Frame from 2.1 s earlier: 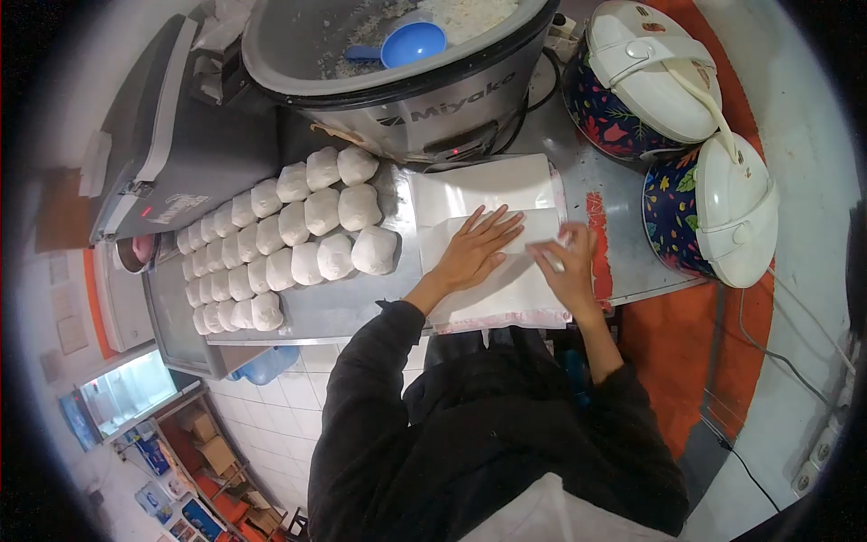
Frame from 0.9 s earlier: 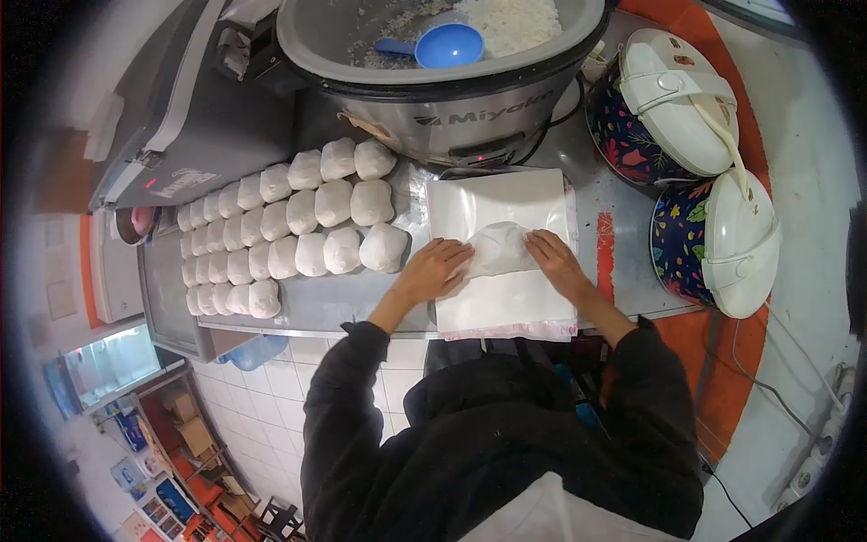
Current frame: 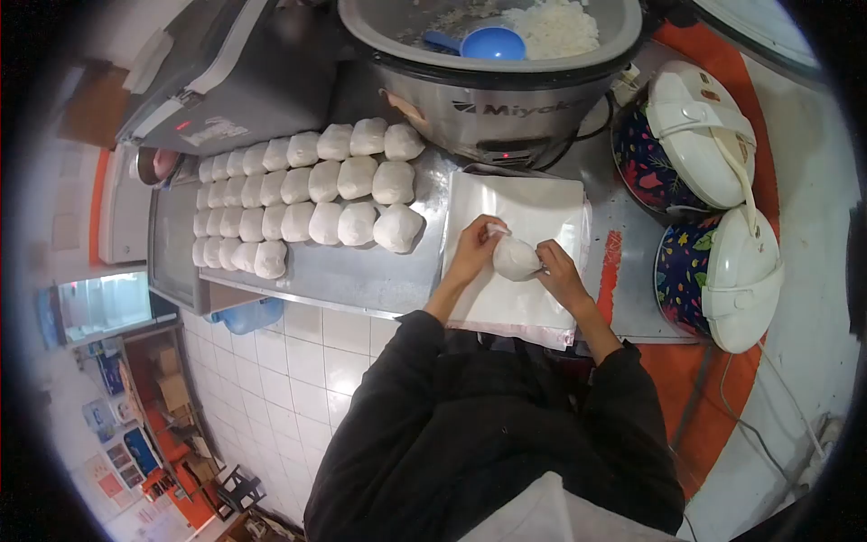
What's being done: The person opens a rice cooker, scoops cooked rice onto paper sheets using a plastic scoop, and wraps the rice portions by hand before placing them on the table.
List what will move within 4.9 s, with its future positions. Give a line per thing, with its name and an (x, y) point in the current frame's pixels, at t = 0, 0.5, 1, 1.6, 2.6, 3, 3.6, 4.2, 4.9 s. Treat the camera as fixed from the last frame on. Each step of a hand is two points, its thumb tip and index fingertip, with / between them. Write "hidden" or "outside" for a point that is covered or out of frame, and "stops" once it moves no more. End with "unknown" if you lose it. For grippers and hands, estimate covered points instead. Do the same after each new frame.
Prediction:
blue plastic scoop: (485, 46) (485, 46) (485, 46) (485, 46) outside (557, 10) (535, 13) (442, 47) (434, 62)
white paper rice wrapper: (516, 257) (487, 254) (322, 278) (290, 257) hidden hidden hidden hidden hidden
left hand: (506, 236)/(505, 222) (485, 263)/(471, 239) (322, 278)/(305, 269) (301, 238)/(274, 225) (362, 44)/(337, 47) (354, 36)/(335, 35) (332, 42)/(326, 43) stops
right hand: (537, 267)/(538, 252) (516, 245)/(516, 241) (355, 247)/(367, 209) outside outside (580, 19)/outside (549, 24)/(541, 15) (481, 46)/(449, 29) (470, 63)/(442, 43)

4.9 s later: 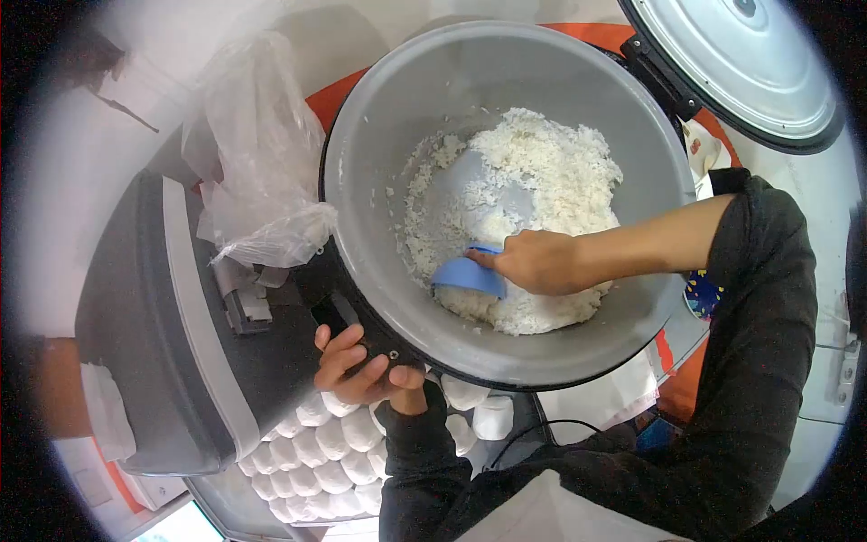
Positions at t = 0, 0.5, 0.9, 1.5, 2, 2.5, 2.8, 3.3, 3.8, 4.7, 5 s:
blue plastic scoop: (470, 274) (472, 295) (484, 230) (621, 358) (595, 376) (623, 268) (651, 290) stops
white paper rice wrapper: (596, 400) (596, 400) (596, 400) (596, 400) (596, 400) (596, 400) (596, 400) (605, 378) (603, 378) stops
mound of cooked rice: hidden hidden (462, 225) (618, 355) (609, 364) (601, 372) stops
left hand: (390, 361)/(373, 352) (408, 345)/(382, 351) (399, 347)/(371, 345) (584, 411)/(560, 372) (578, 406)/(556, 367) (592, 418)/(583, 401) (557, 428)/(549, 414) (600, 348)/(601, 335) (578, 346)/(578, 328) (592, 346)/(587, 323) (614, 361)/(620, 340)
right hand: (520, 266)/(466, 246) (541, 306)/(477, 273) (564, 283)/(529, 259) (641, 377)/(630, 356) (624, 367)/(603, 372) (646, 250)/(630, 228) (636, 359)/(643, 345) (617, 334)/(613, 322) (627, 328)/(615, 314) (637, 364)/(633, 359) (637, 368)/(630, 365)

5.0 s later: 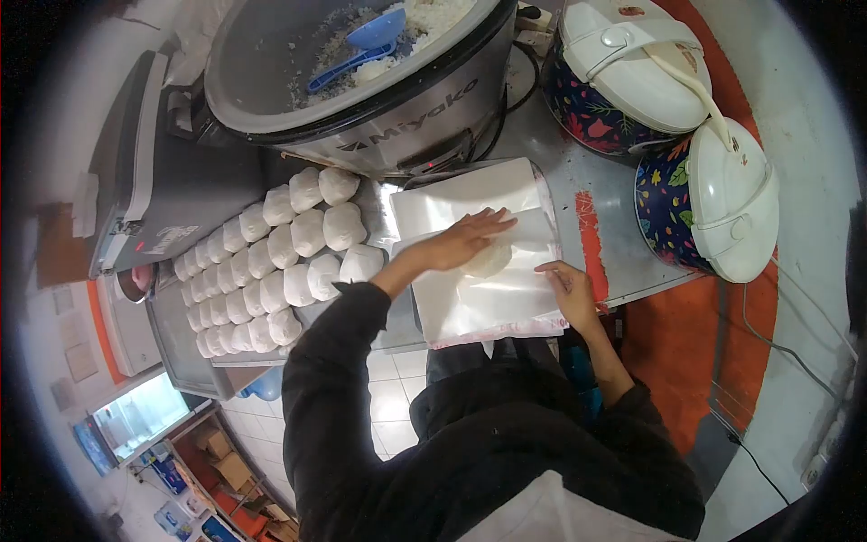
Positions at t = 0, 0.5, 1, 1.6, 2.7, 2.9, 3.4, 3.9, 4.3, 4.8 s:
white paper rice wrapper: (488, 271) (488, 275) (485, 274) (478, 257) (486, 248) (478, 245) (476, 245) (482, 247) stops
left hand: (496, 238)/(516, 221) (496, 246)/(516, 225) (510, 258)/(509, 221) (451, 294)/(443, 264) (453, 256)/(454, 245) (438, 243)/(431, 235) (431, 253)/(424, 248) (450, 250)/(436, 243) (449, 254)/(445, 245) (449, 280)/(453, 262)
right hand: (546, 275)/(538, 268) (538, 312)/(530, 289) (535, 299)/(529, 275) (516, 226)/(526, 217) (520, 235)/(522, 217) (518, 225)/(522, 217) (518, 221)/(520, 210) (508, 226)/(509, 210) (515, 227)/(512, 215) (529, 248)/(517, 239)

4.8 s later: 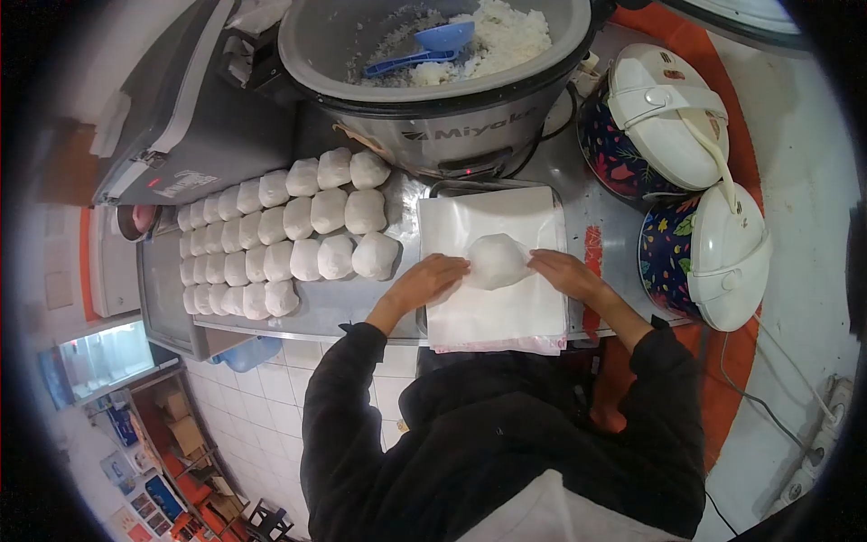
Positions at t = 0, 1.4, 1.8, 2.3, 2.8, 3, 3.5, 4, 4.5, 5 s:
blue plastic scoop: (439, 42) (439, 42) (439, 42) (439, 42) (439, 42) (439, 42) (439, 42) (462, 48) (491, 36) (503, 23)
white paper rice wrapper: (497, 260) (500, 272) (497, 289) (466, 320) (325, 302) (323, 296) (286, 291) hidden hidden hidden
left hand: (458, 283)/(465, 267) (491, 261)/(476, 241) (474, 259)/(502, 257) (478, 335)/(468, 304) (326, 287)/(308, 284) (340, 292)/(301, 286) (311, 274)/(261, 251) (271, 74)/(265, 68) (269, 83)/(282, 73) (277, 83)/(284, 73)
right hand: (539, 267)/(530, 257) (523, 276)/(519, 263) (511, 281)/(509, 267) (464, 294)/(453, 287) (424, 265)/(432, 244) (410, 264)/(412, 250) outside (405, 64)/(373, 47) (486, 12)/(460, 8) (514, 14)/(495, 3)

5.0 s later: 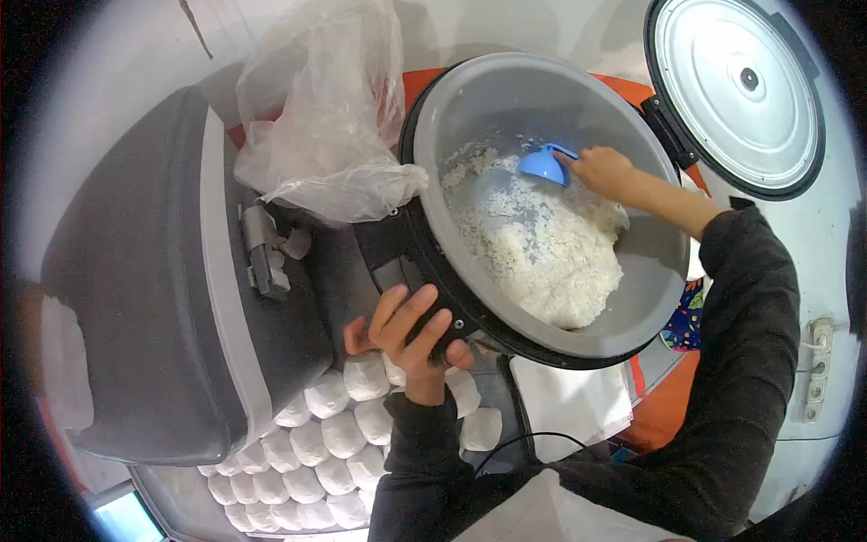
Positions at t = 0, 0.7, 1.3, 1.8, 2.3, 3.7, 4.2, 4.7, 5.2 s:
blue plastic scoop: (546, 164) (556, 175) (506, 161) (476, 272) (516, 191) (512, 272) (520, 213) (588, 335) (555, 378)
mound of cooked rice: hidden hidden hidden hidden hidden hidden (562, 244) (608, 346) (590, 369)
left hand: (458, 339)/(450, 316) (456, 343)/(446, 320) (448, 354)/(445, 328) (446, 345)/(428, 321) (448, 352)/(422, 326) (439, 342)/(434, 304) (433, 326)/(421, 294) (568, 416)/(553, 383) (556, 421)/(544, 379)
right hand: (585, 170)/(556, 151) (591, 187)/(566, 159) (546, 172)/(518, 143) (532, 254)/(491, 252) (572, 179)/(538, 168) (608, 313)/(561, 284) (659, 306)/(619, 263) (636, 389)/(618, 370) (615, 389)/(602, 390)

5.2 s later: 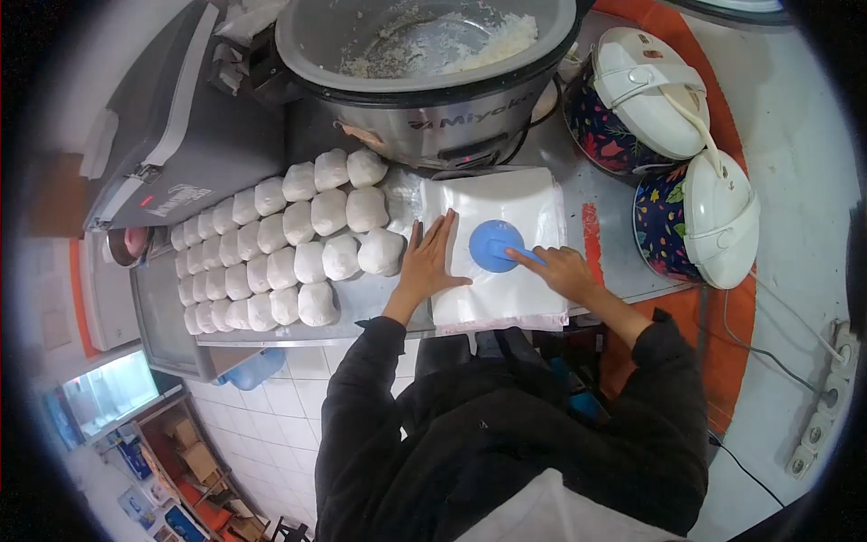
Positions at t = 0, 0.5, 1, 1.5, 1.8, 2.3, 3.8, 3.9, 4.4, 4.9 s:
blue plastic scoop: (499, 247) (501, 26) (428, 18) stops
white paper rice wrapper: (493, 251) (493, 251) (493, 251) (498, 249) (500, 249) (501, 250) (498, 251) (499, 251) (506, 263) (498, 264)
mound of cooked rice: (510, 220) (496, 246) stops
left hand: (467, 278)/(450, 212) (452, 263)/(440, 232) (421, 267)/(421, 250) (489, 198)/(495, 187) (497, 192)/(505, 182) (500, 192)/(508, 169) (547, 309)/(552, 299) (547, 307)/(552, 297) (490, 217)/(501, 201) (496, 226)/(500, 208)
right hand: (541, 260)/(511, 243) (576, 81)/(577, 41) (527, 176)/(533, 170) (540, 183)/(538, 175) (536, 178)/(532, 171) (542, 180)/(535, 172) (585, 284)/(578, 281) (565, 259)/(560, 266) (535, 213)/(530, 204) (545, 254)/(550, 245)

